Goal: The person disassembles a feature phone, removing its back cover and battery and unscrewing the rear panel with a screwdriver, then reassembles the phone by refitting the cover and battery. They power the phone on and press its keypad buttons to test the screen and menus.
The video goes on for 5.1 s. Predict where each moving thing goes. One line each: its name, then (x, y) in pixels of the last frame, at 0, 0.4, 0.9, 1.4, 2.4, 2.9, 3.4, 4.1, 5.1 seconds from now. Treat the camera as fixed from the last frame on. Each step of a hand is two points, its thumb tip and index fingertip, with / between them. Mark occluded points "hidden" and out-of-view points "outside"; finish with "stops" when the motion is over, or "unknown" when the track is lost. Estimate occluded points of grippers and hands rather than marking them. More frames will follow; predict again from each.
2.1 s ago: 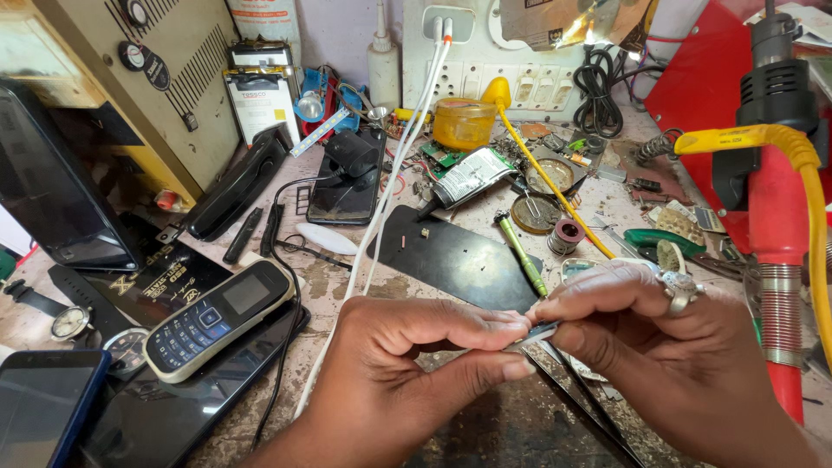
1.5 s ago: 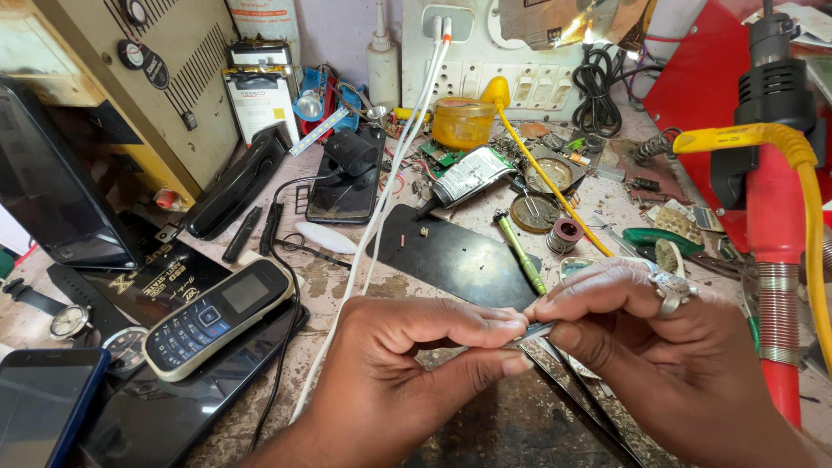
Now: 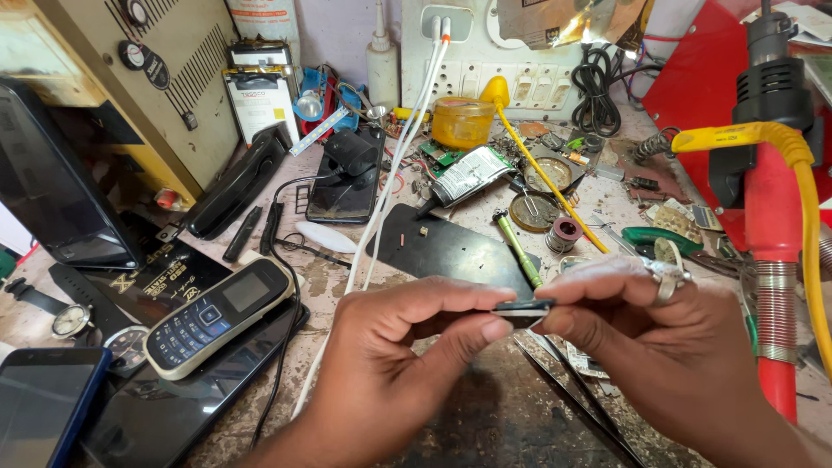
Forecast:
blue phone circuit board with screen and keypad contacts: (523, 309) (525, 318) (525, 320) (517, 322) (509, 328) (508, 328) (517, 333) (516, 339) (530, 345)
left hand: (492, 333)/(502, 306) (485, 340)/(493, 318) (495, 353)/(493, 333) (481, 337)/(486, 312) (488, 352)/(475, 333) (498, 360)/(482, 337) (488, 352)/(479, 333) (483, 336)/(475, 317) (482, 364)/(507, 335)
right hand: (565, 324)/(558, 303) (562, 325)/(550, 304) (557, 325)/(541, 296) (554, 325)/(539, 300) (560, 333)/(548, 300) (541, 356)/(530, 295) (564, 327)/(555, 299) (560, 329)/(558, 303) (568, 358)/(563, 332)

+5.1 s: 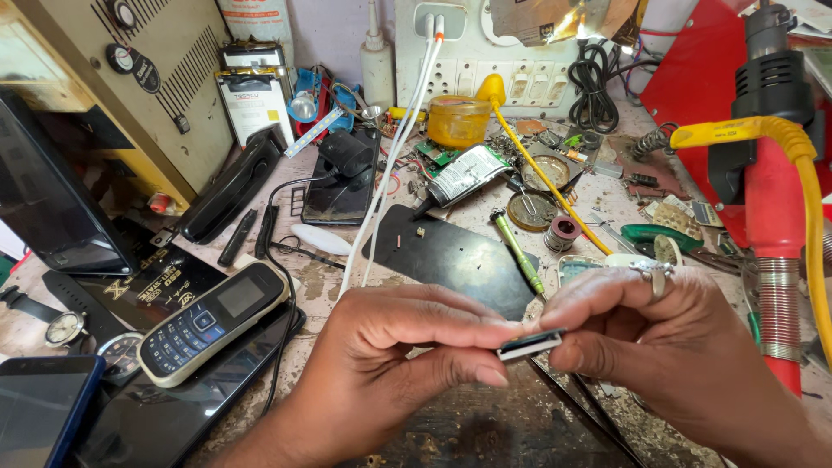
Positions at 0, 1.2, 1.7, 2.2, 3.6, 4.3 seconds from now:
blue phone circuit board with screen and keypad contacts: (529, 346) (531, 355) (522, 327) (508, 334) (516, 312) (533, 349)
left hand: (481, 366)/(506, 337) (494, 388)/(514, 357) (485, 344)/(502, 314) (485, 320)/(504, 292) (499, 340)/(512, 293) (525, 372)/(520, 339)
right hand: (568, 358)/(562, 332) (564, 355)/(548, 336) (564, 335)/(545, 313) (558, 347)/(550, 320) (569, 316)/(560, 287) (551, 354)/(558, 332)

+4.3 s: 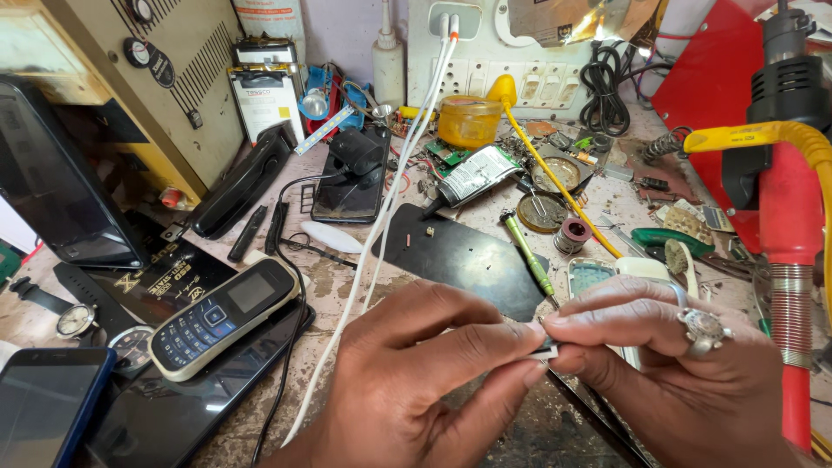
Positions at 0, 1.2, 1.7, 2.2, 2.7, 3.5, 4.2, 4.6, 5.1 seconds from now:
blue phone circuit board with screen and keypad contacts: (542, 351) (505, 324) (493, 328) (494, 331) (489, 325) (498, 338) (489, 324) (491, 341) (483, 339)
left hand: (535, 373)/(530, 340) (500, 320)/(508, 287) (489, 310)/(507, 310) (490, 311)/(503, 314) (508, 339)/(520, 297) (505, 335)/(533, 303) (501, 319)/(519, 285) (509, 315)/(527, 301) (496, 310)/(521, 298)
right hand: (559, 356)/(567, 334) (567, 320)/(560, 305) (569, 305)/(550, 298) (554, 316)/(535, 290) (550, 292)/(540, 255) (496, 191)/(513, 140) (480, 186)/(502, 122) (466, 223)/(476, 171) (464, 219)/(476, 166)

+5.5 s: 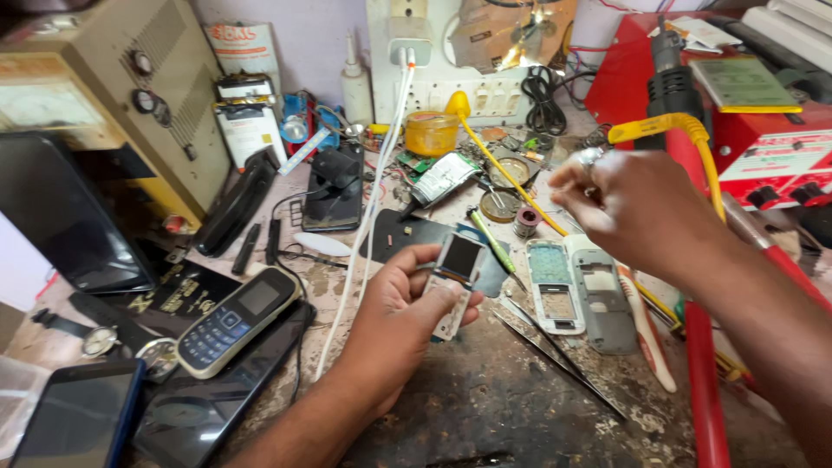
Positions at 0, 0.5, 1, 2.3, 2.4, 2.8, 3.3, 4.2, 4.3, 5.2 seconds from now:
blue phone circuit board with screen and keypad contacts: (451, 282) (445, 279) (443, 274) (457, 252) (457, 252) (469, 264) (467, 285) (482, 278) stops
white phone front housing: (554, 286) (551, 285) (575, 265) (441, 252) (444, 251) (490, 258) (447, 284) (461, 260) stops
left hand: (455, 284)/(455, 256) (452, 295)/(444, 247) (425, 261)/(435, 236) (440, 255)/(424, 184) (445, 264)/(427, 186) (478, 288)/(445, 211) (467, 277)/(467, 252) (459, 261)/(482, 226) (455, 262)/(476, 227) (465, 265)/(483, 220)
right hand: (558, 199)/(561, 187) (548, 272)/(541, 230) (572, 245)/(554, 199) (471, 326)/(467, 251) (469, 331)/(467, 254) (475, 311)/(477, 247) (487, 353)/(501, 198) (482, 335)/(506, 205) (482, 340)/(506, 205) (487, 344)/(495, 214)

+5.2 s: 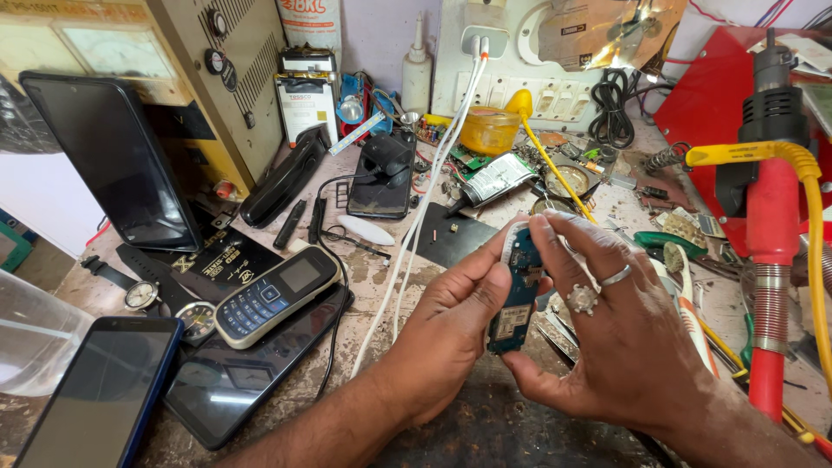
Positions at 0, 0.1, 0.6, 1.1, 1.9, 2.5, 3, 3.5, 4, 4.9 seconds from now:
blue phone circuit board with screen and keypad contacts: (517, 291) (515, 286) (507, 275) (525, 281) (533, 274) (512, 248) (509, 239) (530, 257) (526, 259) (497, 264)
white phone front housing: (504, 259) (498, 269) (478, 261) (523, 260) (532, 251) (513, 221) (507, 215) (530, 231) (524, 234) (494, 243)
left hand: (506, 270)/(528, 226) (522, 289)/(534, 233) (514, 279)/(515, 215) (502, 280)/(513, 252) (494, 265)/(502, 230) (472, 250)/(478, 238) (476, 259)/(478, 211) (499, 280)/(501, 219) (478, 262)/(484, 223) (474, 269)/(480, 237)
right hand: (516, 354)/(547, 221) (512, 356)/(538, 226) (537, 307)/(522, 253) (548, 302)/(535, 268) (552, 309)/(542, 265) (565, 280)/(557, 218) (605, 251)/(575, 203) (566, 283)/(562, 217) (561, 274)/(558, 225) (617, 336)/(666, 265)

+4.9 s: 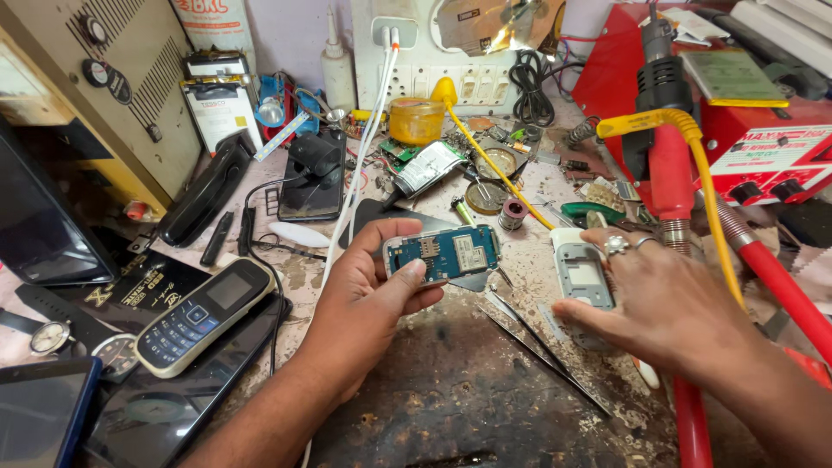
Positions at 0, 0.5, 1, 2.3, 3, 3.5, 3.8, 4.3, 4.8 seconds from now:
blue phone circuit board with screen and keypad contacts: (443, 254) (451, 256) (447, 291) hidden hidden hidden hidden hidden hidden
white phone front housing: (438, 234) (438, 236) (464, 343) (435, 264) (428, 255) (420, 255) (437, 249) (464, 239) (466, 244)
grey phone rear panel: (585, 286) (577, 273) (547, 245) (467, 275) (471, 270) (465, 272) (457, 266) (466, 265) (468, 258)
left hand: (421, 262)/(424, 229) (423, 262)/(418, 238) (416, 246)/(434, 238) (472, 283)/(458, 215) (463, 270)/(464, 226) (453, 264)/(456, 232) (427, 249)/(436, 231) (433, 254)/(447, 237) (448, 273)/(452, 241)
right hand: (566, 307)/(602, 234) (571, 291)/(585, 220) (567, 254)/(554, 244) (471, 352)/(479, 292) (469, 331)/(478, 265) (464, 340)/(463, 269) (469, 319)/(487, 234) (511, 268)/(491, 246) (519, 261)/(495, 239)

